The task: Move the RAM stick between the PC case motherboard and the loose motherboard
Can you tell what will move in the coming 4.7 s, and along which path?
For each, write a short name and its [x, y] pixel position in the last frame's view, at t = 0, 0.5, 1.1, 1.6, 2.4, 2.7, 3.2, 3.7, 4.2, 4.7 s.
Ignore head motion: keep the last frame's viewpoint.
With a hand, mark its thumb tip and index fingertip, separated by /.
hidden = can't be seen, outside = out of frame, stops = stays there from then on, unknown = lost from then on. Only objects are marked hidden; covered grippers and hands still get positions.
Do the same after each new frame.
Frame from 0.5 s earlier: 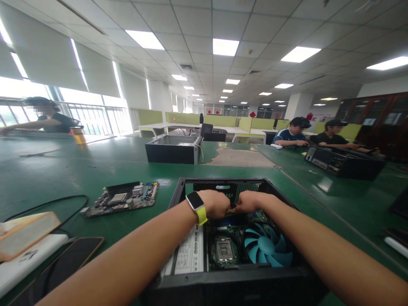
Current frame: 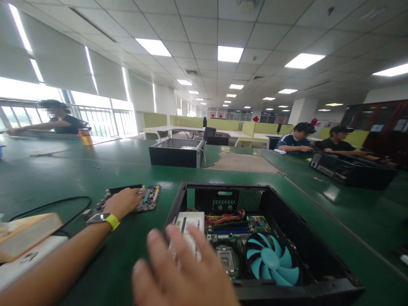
open black PC case: [255, 247] [258, 241] [289, 185] stops
loose motherboard: [126, 201] [125, 201] [191, 228] [223, 255] stops
green RAM stick: hidden hidden [195, 239] [205, 232] [219, 224] stops
left hand: [142, 197]/[136, 199] [135, 206]/[128, 212] [188, 247]/[188, 248] [235, 290]/[234, 282] [200, 240]/[205, 223] stops
right hand: [143, 296]/[146, 261] [174, 287]/[166, 270] [269, 206]/[263, 190] [238, 240]/[239, 222] [236, 246]/[237, 225] stops

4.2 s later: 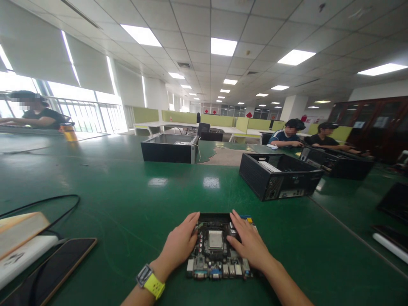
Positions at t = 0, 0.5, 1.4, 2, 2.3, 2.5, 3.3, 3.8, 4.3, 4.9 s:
green RAM stick: [215, 215] [215, 215] [214, 215] [214, 215] [214, 215] [214, 215] [213, 209] [213, 208] [218, 201] [193, 221]
left hand: [194, 232]/[200, 214] [195, 230]/[200, 214] [195, 231]/[199, 213] [194, 232]/[199, 215] [194, 233]/[199, 215] [195, 232]/[200, 214] [197, 229]/[201, 215] [197, 228]/[200, 218] [196, 223]/[195, 209] [193, 225]/[197, 214]
right hand: [230, 237]/[230, 214] [230, 237]/[231, 215] [231, 237]/[230, 213] [231, 238]/[230, 213] [230, 239]/[229, 214] [230, 239]/[230, 212] [234, 218]/[233, 208] [223, 211]/[223, 207] [232, 209]/[223, 205] [228, 211]/[223, 210]

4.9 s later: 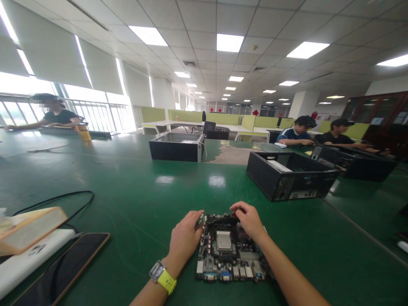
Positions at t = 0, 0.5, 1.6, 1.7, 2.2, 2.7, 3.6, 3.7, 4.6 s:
loose motherboard: [232, 247] [232, 248] [233, 248] [233, 248] [233, 247] [233, 247] [234, 247] [234, 247] [193, 213]
green RAM stick: [201, 220] [203, 223] [206, 225] [206, 225] [205, 225] [205, 225] [236, 264] [248, 279] [206, 221]
left hand: [201, 223]/[205, 213] [199, 228]/[208, 216] [201, 232]/[208, 219] [201, 232]/[208, 219] [201, 231]/[207, 216] [201, 231]/[207, 217] [236, 268]/[240, 245] [252, 288]/[253, 259] [202, 229]/[206, 219]
right hand: [237, 211]/[232, 210] [236, 209]/[232, 205] [239, 216]/[232, 213] [239, 216]/[232, 213] [238, 214]/[232, 213] [235, 214]/[231, 213] [238, 208]/[236, 207] [240, 206]/[238, 206] [247, 202]/[244, 202]

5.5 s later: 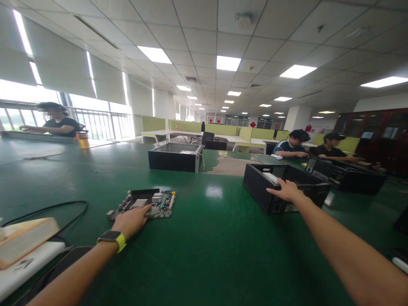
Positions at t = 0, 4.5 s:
open black PC case: [286, 187] [243, 258]
right hand: [269, 188]/[278, 180] [237, 226]/[245, 231]

